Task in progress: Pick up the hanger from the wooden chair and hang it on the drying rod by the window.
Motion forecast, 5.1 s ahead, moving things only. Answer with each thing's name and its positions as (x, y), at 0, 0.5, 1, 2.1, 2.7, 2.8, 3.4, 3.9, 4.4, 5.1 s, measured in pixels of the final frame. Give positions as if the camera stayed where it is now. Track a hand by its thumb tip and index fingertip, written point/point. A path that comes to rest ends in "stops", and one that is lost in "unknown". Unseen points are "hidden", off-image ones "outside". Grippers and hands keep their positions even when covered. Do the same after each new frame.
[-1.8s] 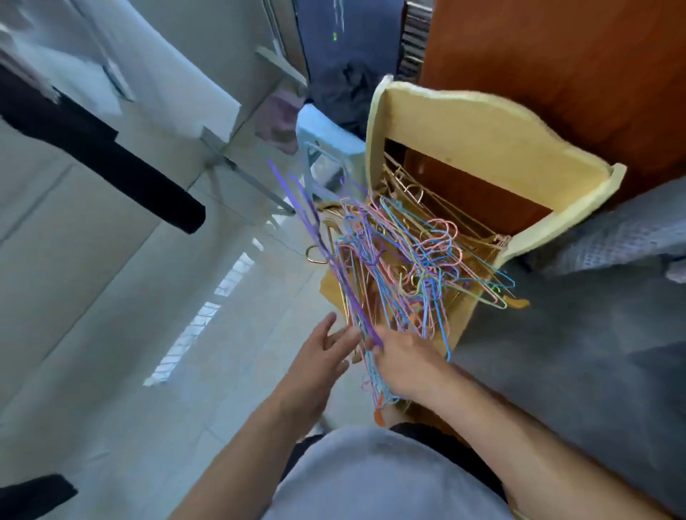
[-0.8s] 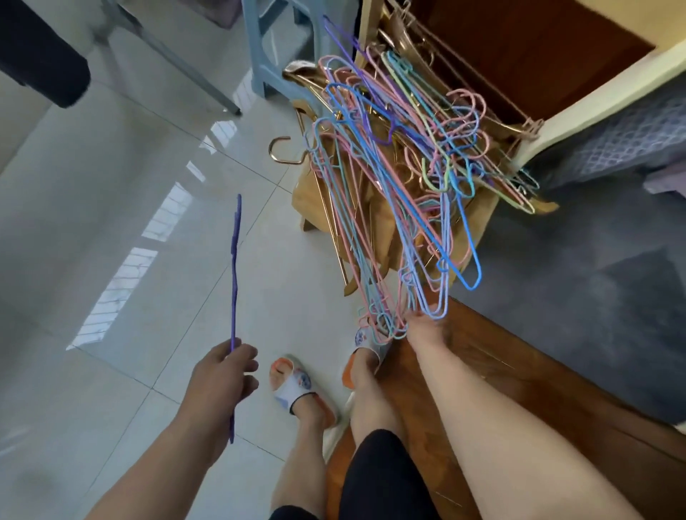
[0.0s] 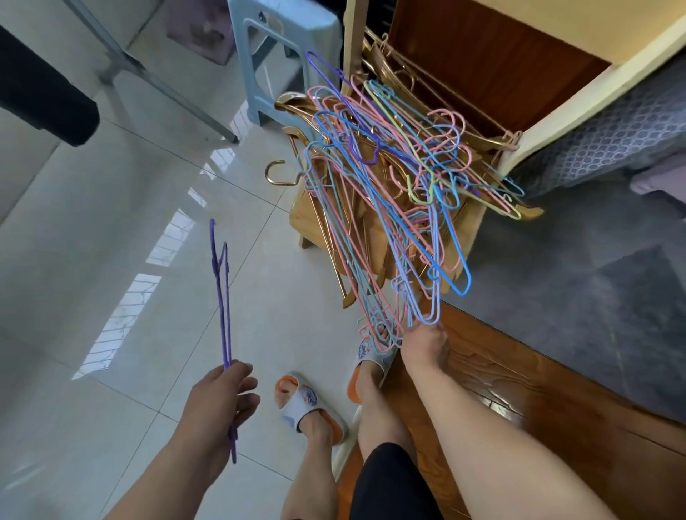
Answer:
purple hanger: (224, 322) (228, 323) (227, 327) (251, 239) (239, 241) (238, 240) (214, 252) outside outside hidden
teal hanger: (437, 148) (437, 148) (437, 148) (455, 144) (466, 132) (484, 110) (507, 143) (166, 226) outside (165, 375)
left hand: (253, 366)/(247, 373) (254, 364)/(252, 369) (253, 367)/(250, 373) (282, 282)/(284, 287) (269, 282)/(272, 286) (271, 282)/(272, 287) (250, 303)/(253, 311) outside outside unknown
right hand: (415, 325)/(420, 330) (411, 325)/(414, 326) (388, 329)/(387, 307) (460, 184)/(452, 179) (464, 163)/(454, 157) (464, 157)/(453, 151) (506, 212)/(491, 209) unknown

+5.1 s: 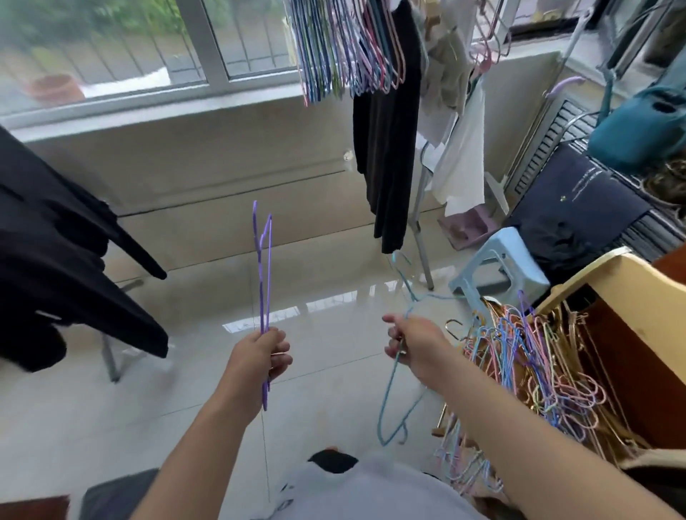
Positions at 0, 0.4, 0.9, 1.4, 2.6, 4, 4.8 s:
purple hanger: (264, 300) (227, 317) (175, 278) (94, 136) (183, 13) hidden hidden
teal hanger: (405, 359) (367, 334) (275, 312) (233, 166) (271, 11) hidden hidden
left hand: (280, 334)/(284, 336) (252, 345)/(251, 349) (194, 300)/(194, 307) (99, 163)/(113, 154) (184, 39)/(201, 43) (356, 134)/(370, 133) (475, 369)/(483, 381)
right hand: (396, 325)/(384, 321) (364, 309)/(354, 302) (283, 325)/(273, 319) (251, 167)/(243, 172) outside (421, 157)/(414, 164) outside

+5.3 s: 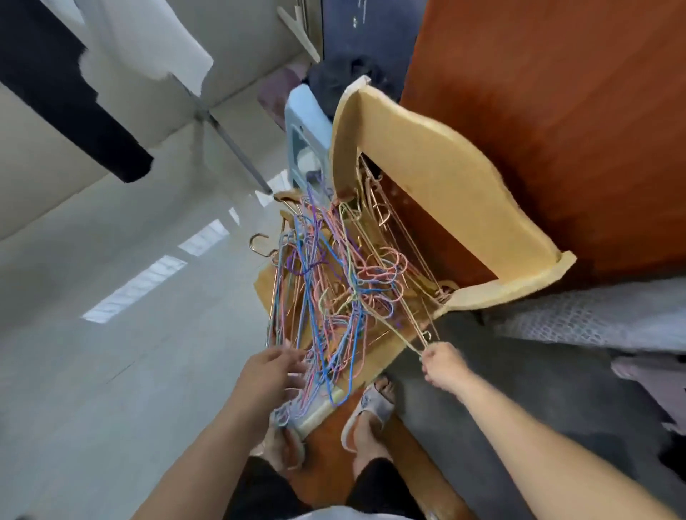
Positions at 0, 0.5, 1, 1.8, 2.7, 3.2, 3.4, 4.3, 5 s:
light green hanger: (370, 287) (369, 280) (370, 281) (380, 273) (300, 269) (245, 276) (218, 288) (240, 299) (240, 295)
left hand: (295, 357)/(305, 362) (333, 304)/(339, 307) (341, 304)/(347, 306) (346, 295)/(355, 301) (262, 346)/(265, 317) (251, 337)/(246, 318) (245, 352)/(234, 336) (262, 352)/(248, 341) (261, 351)/(246, 338)
right hand: (426, 358)/(420, 363) (394, 331)/(389, 325) (398, 334)/(396, 327) (423, 328)/(438, 298) (354, 365)/(361, 365) (299, 381)/(310, 352) (403, 353)/(420, 331) (408, 330)/(418, 310) (419, 335)/(418, 312)

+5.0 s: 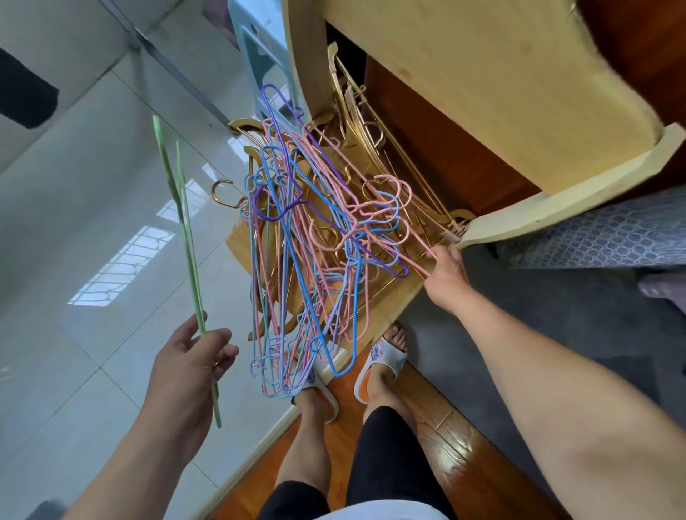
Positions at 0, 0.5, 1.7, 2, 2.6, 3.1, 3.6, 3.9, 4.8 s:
light green hanger: (189, 257) (183, 261) (227, 224) (220, 234) (223, 237) (217, 243) (219, 258) (217, 276) hidden
pink hanger: (364, 212) (365, 212) (375, 213) (382, 194) (368, 203) (382, 195) (408, 187) (424, 203) outside
left hand: (228, 329)/(209, 312) (221, 333)/(203, 314) (261, 298)/(242, 279) (249, 301)/(234, 286) (247, 304)/(231, 289) (242, 310)/(229, 297) (246, 324)/(235, 308) (249, 335)/(246, 325) unknown
right hand: (433, 280)/(428, 253) (439, 286)/(436, 249) (430, 287)/(443, 250) (440, 280)/(428, 258) (449, 268)/(429, 254) (450, 268)/(430, 255) (460, 280)/(441, 256) (461, 320)/(445, 289) outside

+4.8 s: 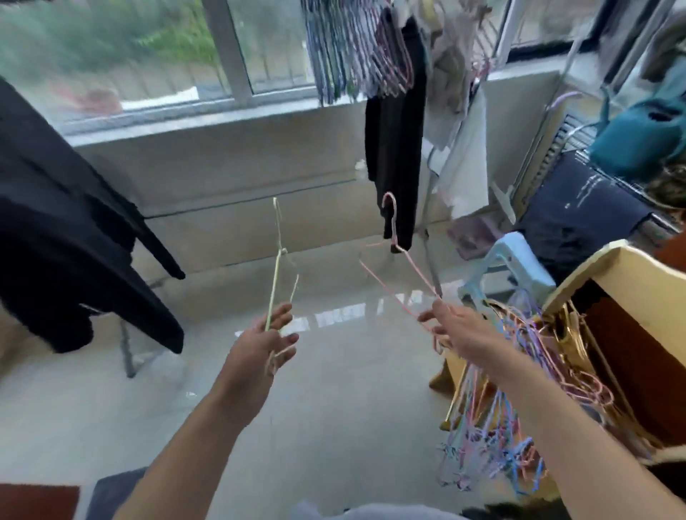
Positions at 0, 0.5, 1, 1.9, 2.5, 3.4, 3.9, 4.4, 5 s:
light green hanger: (281, 289) (70, 67) outside outside (282, 3) (287, 31) hidden hidden hidden
pink hanger: (401, 277) (267, 123) (279, 13) (305, 55) (305, 55) (305, 55) hidden hidden hidden
left hand: (288, 344)/(293, 310) (116, 128)/(132, 120) (134, 16)/(155, 25) (254, 13)/(264, 37) (294, 52)/(296, 64) (346, 212)/(350, 220) (401, 357)/(406, 366) (544, 423)/(551, 432) (544, 346)/(536, 346)
right hand: (433, 299)/(417, 324) (278, 122)/(264, 141) outside/(264, 23) (329, 20)/(332, 6) (356, 26)/(357, 19) (397, 227)/(395, 230) (526, 399)/(519, 398) (677, 500)/(667, 498) (601, 441)/(595, 439)

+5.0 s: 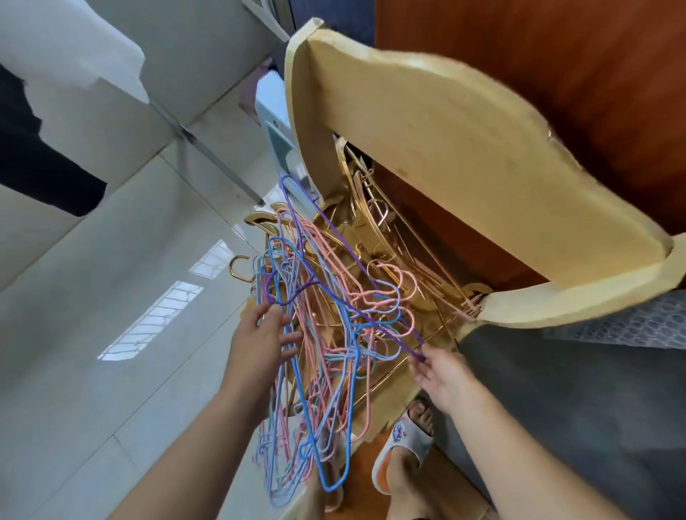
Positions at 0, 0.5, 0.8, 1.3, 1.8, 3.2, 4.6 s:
purple hanger: (330, 277) (342, 274) (347, 271) (348, 270) (365, 248) (371, 246) (363, 238)
left hand: (275, 304)/(276, 300) (293, 287)/(309, 293) (298, 282)/(316, 288) (326, 257)/(343, 262) (378, 250)/(392, 228) (326, 325)/(334, 301) (390, 330)/(394, 283)
right hand: (420, 352)/(416, 349) (434, 356)/(428, 351) (439, 352)/(433, 348) (439, 350)/(428, 339) (426, 321)/(422, 329) (396, 265)/(405, 245) (389, 240)/(378, 234)

